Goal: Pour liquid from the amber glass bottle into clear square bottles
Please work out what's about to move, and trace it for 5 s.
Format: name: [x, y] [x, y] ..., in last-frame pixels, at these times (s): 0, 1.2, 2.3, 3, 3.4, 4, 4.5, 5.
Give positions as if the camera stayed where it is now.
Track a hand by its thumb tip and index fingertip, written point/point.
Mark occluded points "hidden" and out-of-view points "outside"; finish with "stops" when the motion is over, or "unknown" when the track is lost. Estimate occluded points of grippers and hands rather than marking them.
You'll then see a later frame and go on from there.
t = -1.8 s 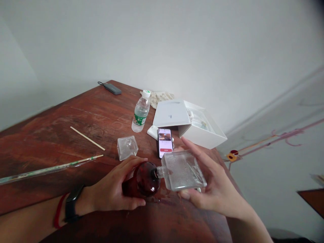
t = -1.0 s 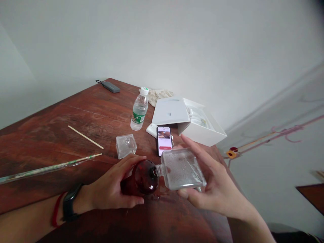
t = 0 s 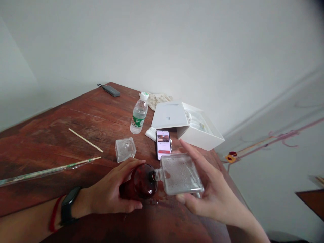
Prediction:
clear square glass bottle: [180, 174] [180, 176] [180, 178] [181, 182] [180, 182] [181, 184] stops
left hand: [140, 211]/[144, 164] [139, 212]/[145, 164] [138, 213]/[144, 167] [139, 217]/[144, 168] [139, 217]/[144, 168] [141, 220]/[145, 170] [141, 224]/[146, 171] [141, 226]/[146, 172]
right hand: [175, 190]/[180, 141] [175, 192]/[182, 140] [174, 198]/[177, 154] [173, 199]/[180, 147] [173, 199]/[182, 146] [174, 203]/[183, 146] stops

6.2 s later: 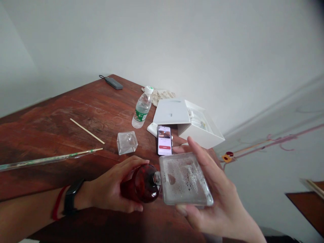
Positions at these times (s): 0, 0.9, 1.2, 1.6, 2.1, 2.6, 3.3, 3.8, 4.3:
clear square glass bottle: [184, 180] [183, 178] [182, 176] [182, 175] [184, 173] [186, 171] [185, 174] [179, 175] [177, 173]
left hand: [142, 218]/[150, 166] [143, 217]/[149, 165] [142, 215]/[149, 164] [140, 212]/[148, 161] [139, 211]/[145, 160] [140, 211]/[147, 159] [140, 210]/[148, 160] [139, 205]/[147, 160] [141, 206]/[148, 163]
right hand: [175, 200]/[190, 140] [173, 197]/[188, 137] [172, 194]/[188, 134] [171, 196]/[187, 134] [173, 190]/[190, 135] [170, 189]/[197, 133] [170, 198]/[189, 137] [174, 196]/[183, 136] [171, 203]/[179, 131]

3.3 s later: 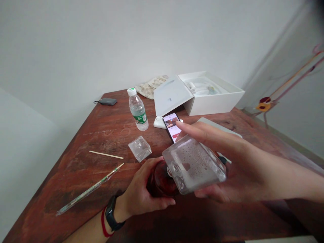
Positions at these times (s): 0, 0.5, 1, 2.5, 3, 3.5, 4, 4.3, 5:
clear square glass bottle: [193, 165] [189, 167] [177, 171] [170, 184] [164, 190] [155, 199] [145, 208] [145, 206] [150, 201]
left hand: [175, 210]/[162, 159] [173, 204]/[161, 160] [173, 206]/[162, 163] [175, 213]/[161, 165] [173, 213]/[159, 162] [172, 217]/[157, 163] [171, 217]/[157, 165] [172, 220]/[159, 164] [171, 218]/[156, 166]
right hand: [193, 192]/[175, 126] [197, 187]/[172, 126] [190, 200]/[157, 128] [190, 215]/[138, 135] [186, 217]/[124, 139] [187, 223]/[106, 145] unknown

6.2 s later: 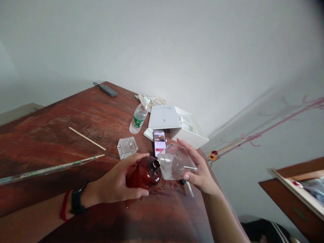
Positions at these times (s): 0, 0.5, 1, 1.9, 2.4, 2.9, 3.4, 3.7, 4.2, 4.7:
clear square glass bottle: [176, 163] [165, 160] [164, 162] [161, 162] stops
left hand: [146, 196]/[151, 156] [142, 179]/[142, 149] [140, 177]/[138, 149] [149, 178]/[145, 150] [148, 183]/[147, 151] [145, 179]/[144, 150] stops
right hand: [182, 176]/[177, 140] [170, 166]/[165, 150] [163, 174]/[162, 149] [161, 169]/[160, 151] [162, 171]/[161, 151] stops

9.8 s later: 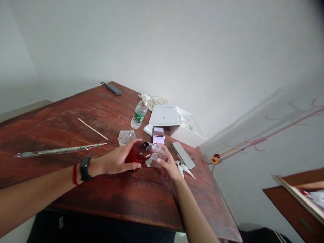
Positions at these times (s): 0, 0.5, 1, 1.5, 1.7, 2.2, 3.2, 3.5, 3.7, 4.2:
clear square glass bottle: [156, 155] [157, 155] [156, 156] [156, 155] [156, 156] [156, 155] [160, 151] [160, 149] [158, 149] [155, 151]
left hand: [141, 166]/[143, 142] [141, 166]/[143, 142] [141, 167]/[143, 142] [141, 167]/[143, 142] [141, 167]/[142, 141] [141, 167]/[143, 140] [141, 161]/[141, 138] [142, 161]/[140, 137] [141, 161]/[139, 135] [141, 163]/[141, 135]
right hand: [155, 160]/[157, 146] [156, 160]/[158, 146] [156, 160]/[157, 146] [156, 160]/[157, 146] [156, 160]/[157, 146] [156, 160]/[157, 146] [155, 160]/[163, 144] [157, 156]/[165, 143] [154, 156]/[162, 145] [150, 159]/[158, 146]

